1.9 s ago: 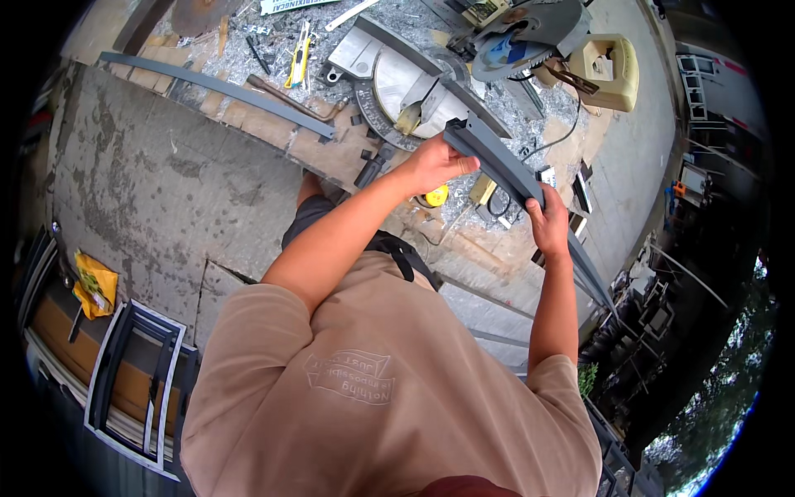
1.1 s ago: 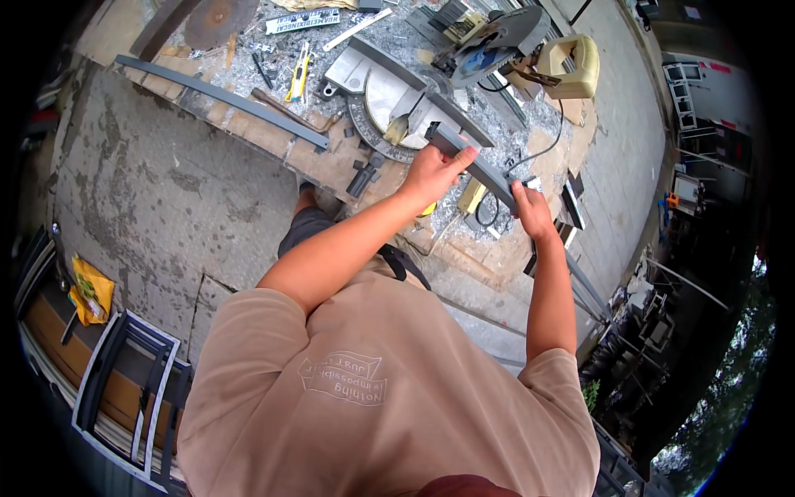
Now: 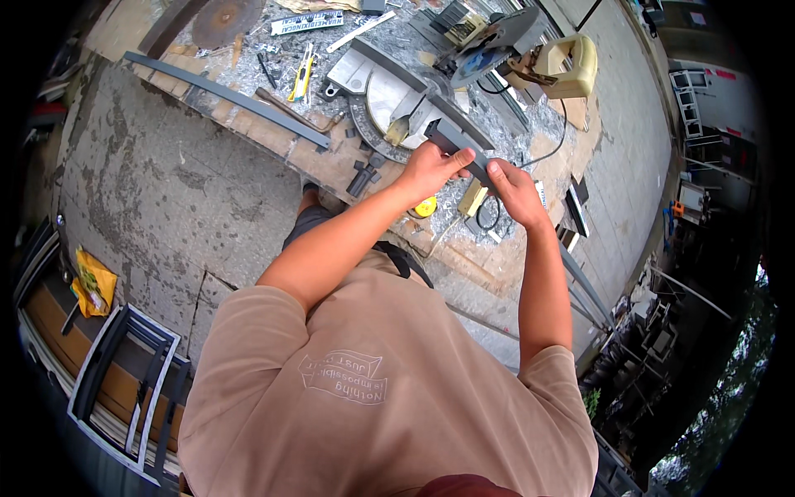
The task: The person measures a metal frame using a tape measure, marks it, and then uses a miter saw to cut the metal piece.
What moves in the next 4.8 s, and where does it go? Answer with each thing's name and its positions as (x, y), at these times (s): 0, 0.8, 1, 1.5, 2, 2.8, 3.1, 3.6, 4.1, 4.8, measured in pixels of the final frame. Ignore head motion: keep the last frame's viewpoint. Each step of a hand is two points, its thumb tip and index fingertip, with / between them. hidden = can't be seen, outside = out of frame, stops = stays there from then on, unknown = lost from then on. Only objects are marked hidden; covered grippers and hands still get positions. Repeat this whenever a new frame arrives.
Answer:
long gray metal profile: (499, 185) (547, 239) (546, 236) (537, 226) (526, 218) (526, 213) (526, 213) (527, 212) (529, 214) (525, 205)
left hand: (472, 152)/(470, 159) (465, 170)/(468, 154) (462, 175)/(465, 160) (455, 184)/(458, 171) (453, 188)/(455, 174) (452, 186)/(458, 170) stops
right hand: (490, 165)/(484, 172) (436, 148)/(445, 132) (433, 153)/(443, 138) (428, 159)/(442, 145) (426, 164)/(439, 143) (435, 166)/(451, 137) (435, 167)/(451, 137) (441, 167)/(453, 138) (441, 168)/(457, 139) (438, 153)/(454, 129)

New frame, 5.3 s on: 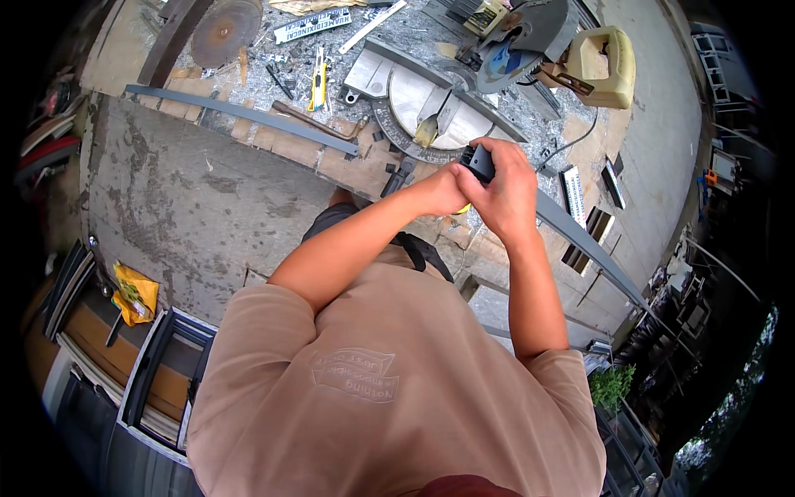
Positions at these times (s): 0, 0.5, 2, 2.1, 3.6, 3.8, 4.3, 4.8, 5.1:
long gray metal profile: (551, 214) (558, 216) (626, 272) (637, 284) (643, 315) (655, 338) (660, 365) (658, 354) (658, 354)
left hand: (482, 193)/(486, 185) (479, 191)/(483, 185) (488, 192)/(497, 175) (485, 199)/(492, 184) (363, 202)/(362, 192) (471, 251)/(480, 228) unknown
right hand: (460, 171)/(479, 146) (459, 168)/(479, 146) (512, 206)/(535, 178) (517, 207)/(539, 180) (550, 227)/(575, 205) (558, 240)/(596, 223) (582, 264)/(611, 262) (566, 254)/(587, 248) (558, 246)/(578, 238)

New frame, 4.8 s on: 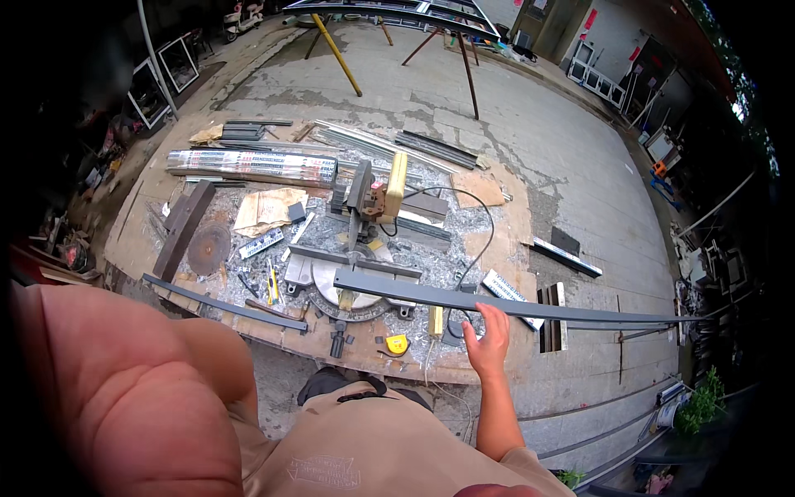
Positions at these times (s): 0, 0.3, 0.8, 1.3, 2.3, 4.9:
right hand: (472, 327)/(484, 309) (460, 324)/(470, 307) (464, 321)/(474, 305) (457, 319)/(465, 303) (523, 324)/(525, 315) unknown

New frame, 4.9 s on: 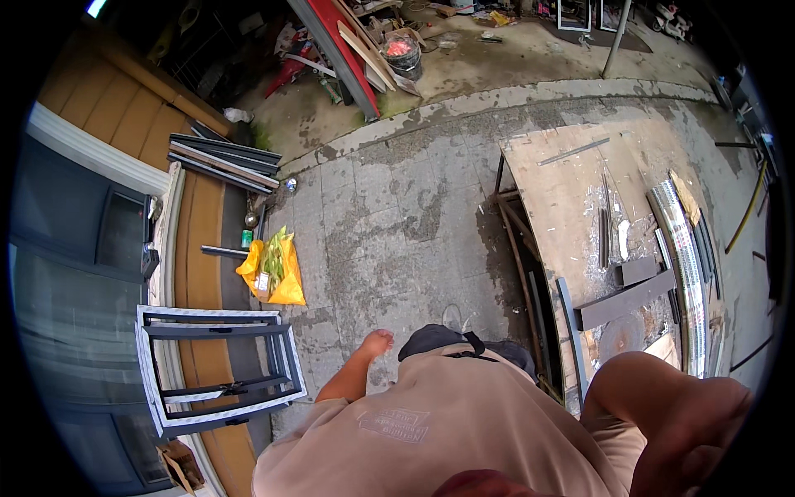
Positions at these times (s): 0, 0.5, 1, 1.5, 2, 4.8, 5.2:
left hand: (391, 334)/(394, 337) (381, 232)/(384, 232) (371, 198)/(370, 198) (395, 74)/(396, 76) (439, 67)/(442, 72) outside outside

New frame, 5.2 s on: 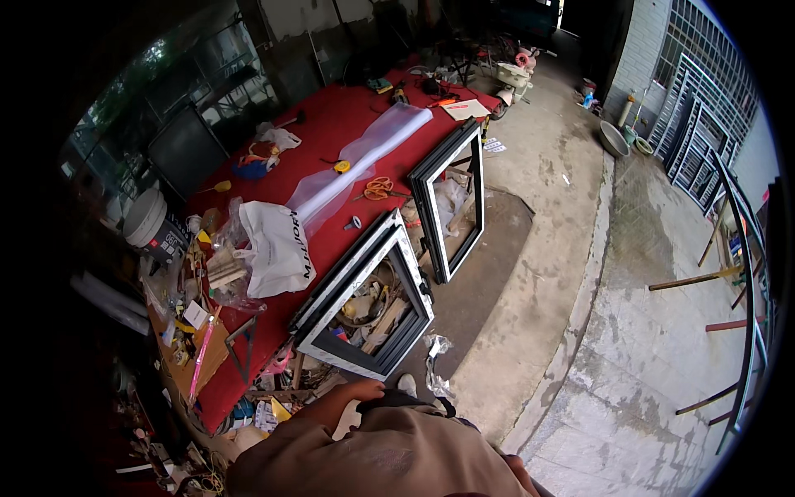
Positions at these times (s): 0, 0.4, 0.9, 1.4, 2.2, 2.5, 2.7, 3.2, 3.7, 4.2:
left hand: (384, 395)/(383, 387) (374, 348)/(375, 347) (349, 386)/(348, 391) (361, 368)/(362, 370) (392, 406)/(395, 407) (378, 418)/(384, 421) (368, 417)/(373, 421) (350, 403)/(353, 404) (329, 396)/(331, 393) (264, 289)/(251, 283)
right hand: (499, 448)/(498, 452) (494, 415)/(499, 418) (497, 427)/(496, 433) (498, 384)/(505, 388) (493, 308)/(500, 311) (481, 326)/(481, 329) (488, 336)/(493, 340) (486, 354)/(502, 362) (488, 354)/(501, 362) (502, 357)/(508, 365)

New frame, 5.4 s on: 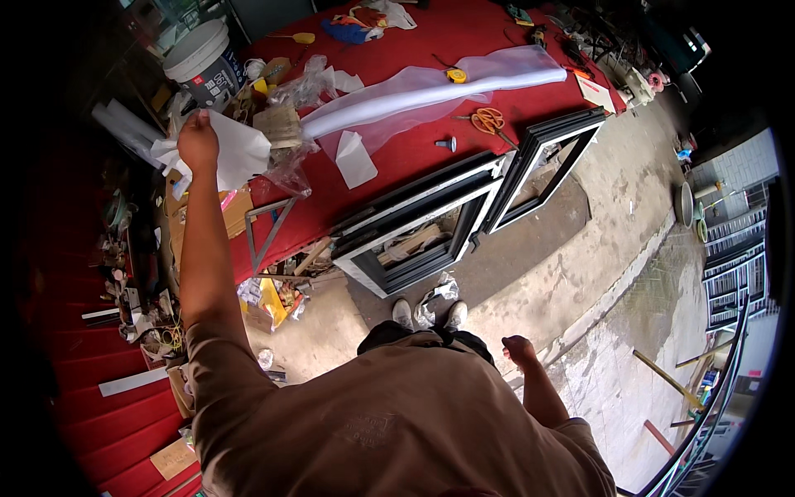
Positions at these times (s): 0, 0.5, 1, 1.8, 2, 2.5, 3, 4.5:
roll of white mesh: (437, 93) (437, 93) (437, 93) (461, 87) (458, 93) (473, 58) outside (705, 126)
left hand: (204, 113)/(202, 115) (247, 144)/(236, 137) (399, 120)/(396, 116) (446, 102)/(442, 90) (445, 106)/(441, 92) (443, 62)/(442, 55) outside (687, 135)/(690, 135)
right hand: (502, 339)/(502, 347) (503, 357)/(503, 367) (537, 313)/(534, 321) (592, 287)/(590, 294) (604, 273)/(602, 279) (597, 212)/(596, 218) (600, 177)/(599, 179) (725, 143)/(724, 129)

